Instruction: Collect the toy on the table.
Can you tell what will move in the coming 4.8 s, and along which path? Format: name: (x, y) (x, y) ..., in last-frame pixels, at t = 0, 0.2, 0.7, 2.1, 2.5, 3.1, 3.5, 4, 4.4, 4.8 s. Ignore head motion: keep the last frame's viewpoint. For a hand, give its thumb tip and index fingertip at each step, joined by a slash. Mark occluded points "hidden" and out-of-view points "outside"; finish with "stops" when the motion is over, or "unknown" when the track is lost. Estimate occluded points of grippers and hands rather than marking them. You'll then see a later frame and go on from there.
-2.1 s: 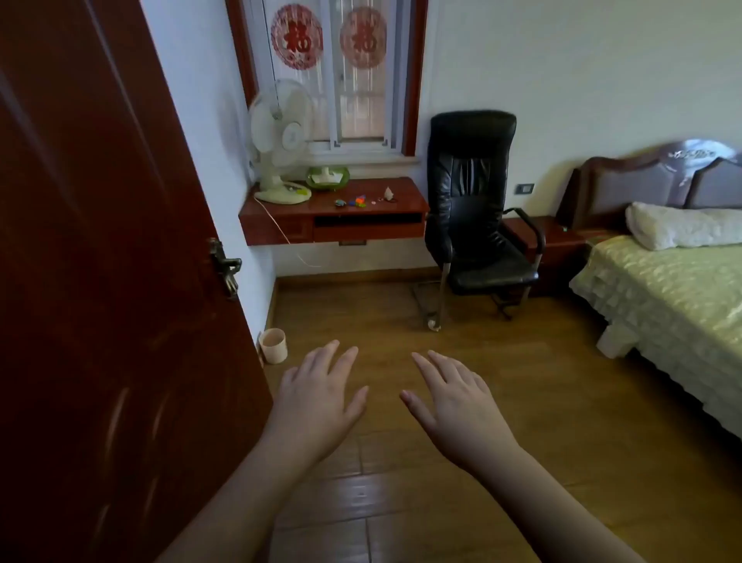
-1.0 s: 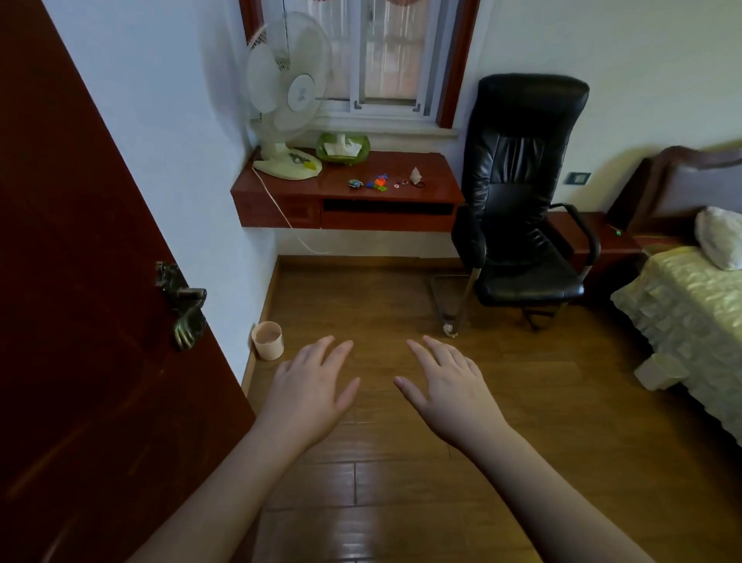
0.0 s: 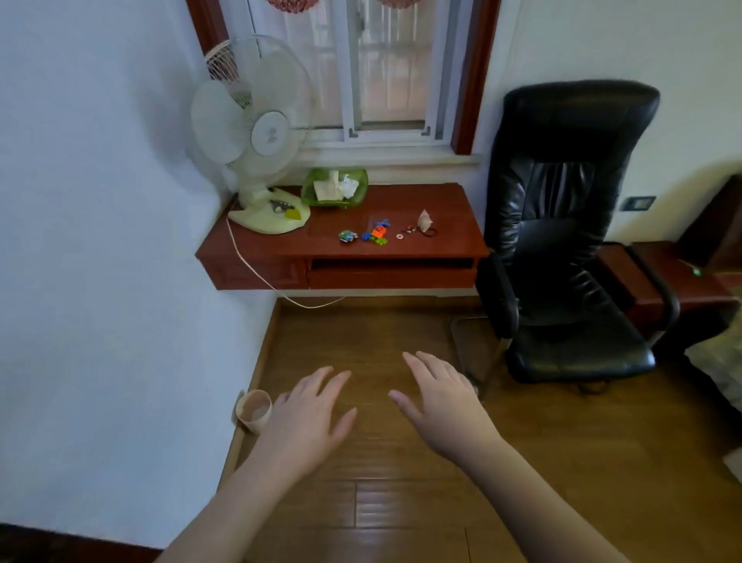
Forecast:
left hand: (358, 404)/(351, 361) (349, 366)/(342, 331) (335, 275)/(334, 252) (352, 223)/(350, 218) (349, 229)/(350, 221) (354, 239)/(348, 232) (353, 239)/(349, 228) (352, 228)/(347, 228) (350, 229)/(350, 231) (354, 227)/(356, 229)
right hand: (390, 386)/(405, 342) (380, 352)/(397, 307) (360, 270)/(375, 244) (364, 222)/(363, 216) (379, 224)/(380, 225) (376, 227)/(380, 216) (373, 229)/(377, 217) (370, 234)/(373, 225) (372, 232)/(377, 225) (376, 225)/(379, 223)

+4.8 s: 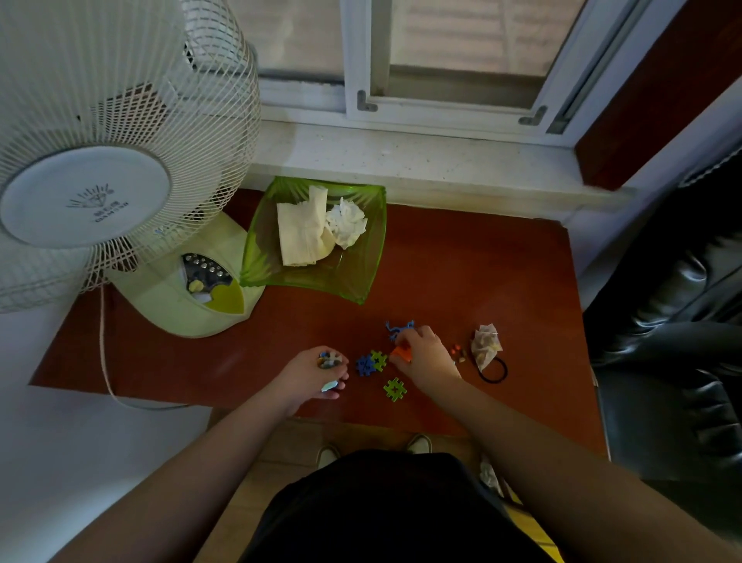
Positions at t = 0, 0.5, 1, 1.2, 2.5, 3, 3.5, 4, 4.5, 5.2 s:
gray-green multicolored toy gear cluster: (329, 364) (342, 366) (334, 375) (334, 372) (251, 390) (305, 374) (315, 374) (321, 373) (322, 373) (346, 373)
orange and red toy blocks: (401, 354) (426, 350) (429, 361) (420, 369) (353, 371) hidden hidden hidden hidden (442, 361)
blue and green toy gear pair: (370, 363) (370, 363) (370, 363) (370, 363) (370, 363) (370, 363) (366, 362) (369, 358) (373, 361) (438, 339)
left hand: (344, 368)/(347, 364) (360, 368)/(359, 363) (355, 374)/(354, 365) (347, 363)/(352, 359) (257, 385)/(263, 373) (312, 369)/(317, 360) (320, 369)/(324, 362) (328, 369)/(327, 361) (327, 369)/(329, 361) (352, 371)/(352, 361)
right hand: (390, 354)/(397, 339) (427, 338)/(420, 335) (423, 342)/(417, 349) (414, 355)/(415, 356) (343, 356)/(345, 363) (368, 376)/(375, 370) (358, 369)/(379, 349) (364, 368)/(379, 347) (367, 366)/(378, 354) (434, 341)/(440, 344)

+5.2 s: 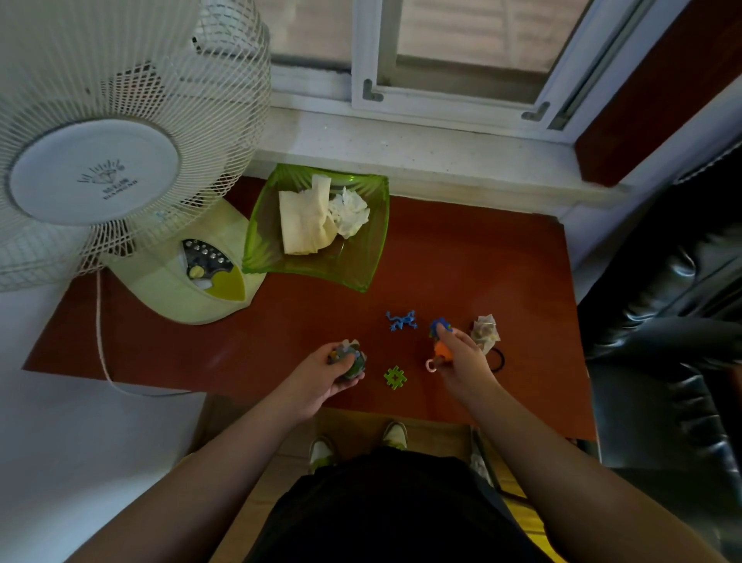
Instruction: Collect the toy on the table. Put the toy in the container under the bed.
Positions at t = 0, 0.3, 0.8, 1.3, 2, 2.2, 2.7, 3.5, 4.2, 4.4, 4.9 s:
gray-green multicolored toy gear cluster: (349, 360) (370, 356) (420, 355) (495, 423) outside outside outside outside outside outside outside
orange and red toy blocks: (443, 349) (472, 349) (517, 372) (606, 505) outside outside outside outside outside outside outside
blue and green toy gear pair: (439, 329) (471, 325) (518, 347) (619, 480) outside outside outside outside outside outside outside
left hand: (354, 358)/(354, 349) (379, 354)/(380, 347) (435, 355)/(435, 347) (512, 430)/(525, 424) outside outside outside outside outside outside outside
right hand: (436, 330)/(441, 334) (468, 325)/(466, 329) (519, 347)/(515, 349) (616, 475)/(611, 476) outside outside outside outside outside outside outside

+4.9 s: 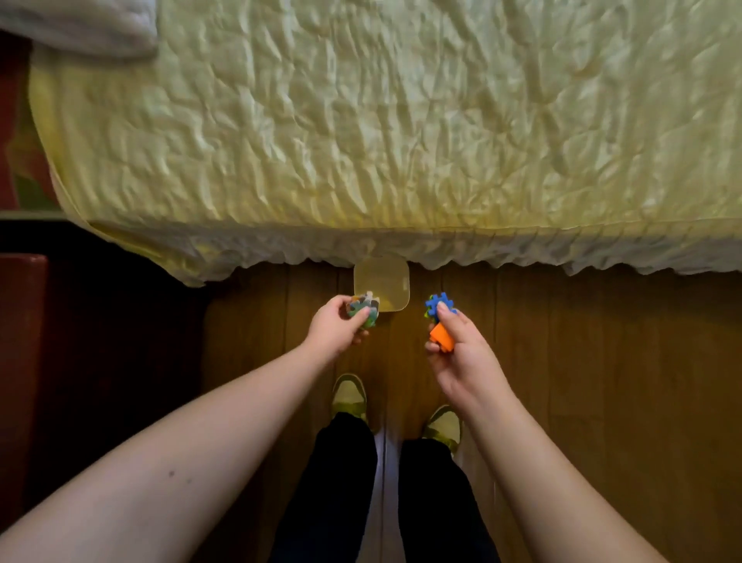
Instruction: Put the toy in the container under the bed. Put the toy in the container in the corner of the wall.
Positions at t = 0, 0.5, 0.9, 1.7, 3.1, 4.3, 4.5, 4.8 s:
gray-green multicolored toy gear cluster: (364, 310) (368, 299) (386, 288) (386, 288) hidden hidden hidden hidden
orange and red toy blocks: (442, 338) (432, 328) (439, 329) outside hidden outside outside outside
blue and green toy gear pair: (439, 306) (432, 312) (436, 310) outside outside outside outside outside
left hand: (367, 309)/(356, 298) (373, 305)/(369, 293) (377, 326)/(379, 296) outside unknown
right hand: (434, 309)/(437, 309) (429, 307)/(435, 312) (433, 307)/(440, 310) outside unknown

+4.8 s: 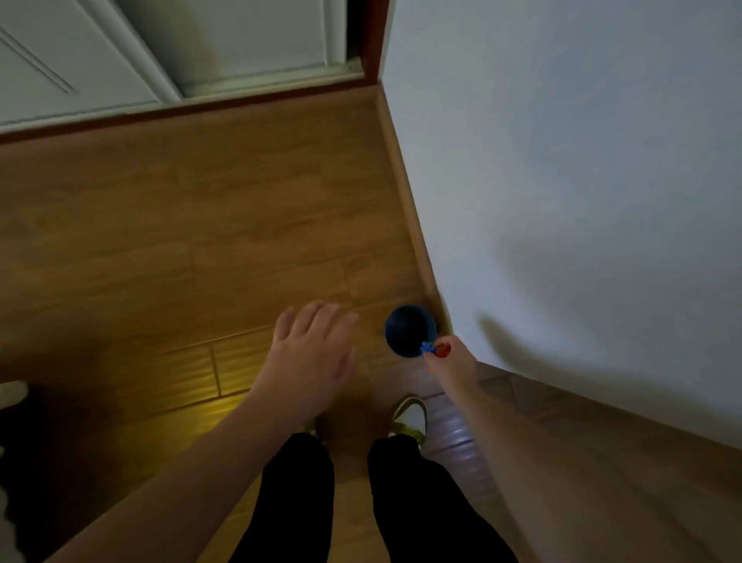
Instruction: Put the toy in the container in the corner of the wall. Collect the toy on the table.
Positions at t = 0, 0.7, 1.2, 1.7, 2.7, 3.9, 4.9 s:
orange and red toy blocks: (442, 349) (408, 344) (404, 329) (404, 329) hidden hidden hidden
blue and green toy gear pair: (428, 347) (400, 332) (400, 332) (400, 332) hidden hidden hidden
left hand: (350, 350)/(349, 320) (347, 364)/(351, 349) (355, 358)/(353, 343) (377, 422)/(371, 370) unknown
right hand: (423, 352)/(432, 348) (410, 329)/(411, 335) (427, 329)/(426, 343) (455, 413)/(460, 376) unknown

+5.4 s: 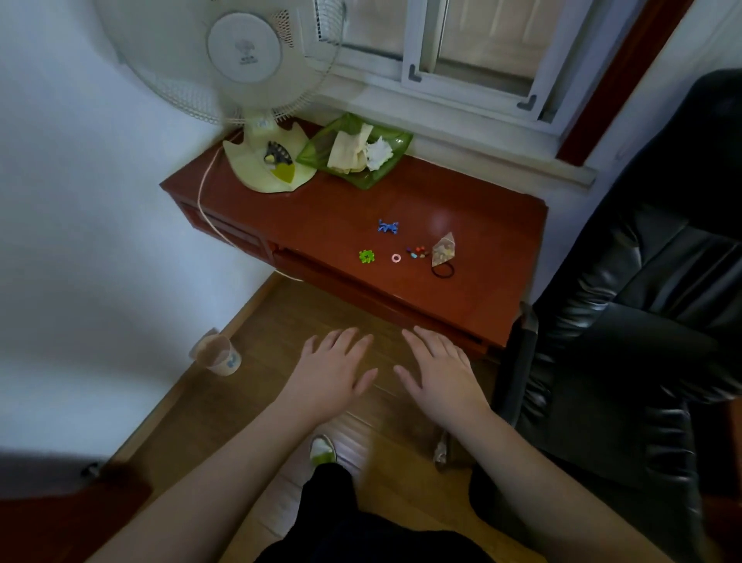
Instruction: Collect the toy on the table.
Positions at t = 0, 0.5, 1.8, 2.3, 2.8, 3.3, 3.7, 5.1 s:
blue toy animal figure: (388, 228) (388, 228) (385, 225) (388, 229) (410, 247) (435, 269) (448, 274) (473, 282)
left hand: (376, 367)/(372, 330) (336, 262)/(340, 248) (347, 208)/(357, 209) (338, 218)/(346, 220) (362, 224)/(376, 219) (381, 241)/(392, 236) (392, 257)/(406, 249) (438, 267)/(436, 260)
right hand: (397, 363)/(406, 325) (361, 275)/(371, 254) (390, 222)/(392, 215) (387, 223)/(394, 222) (416, 218)/(416, 242) (432, 256)/(419, 259) (443, 262)/(436, 261) (465, 270)/(467, 271)

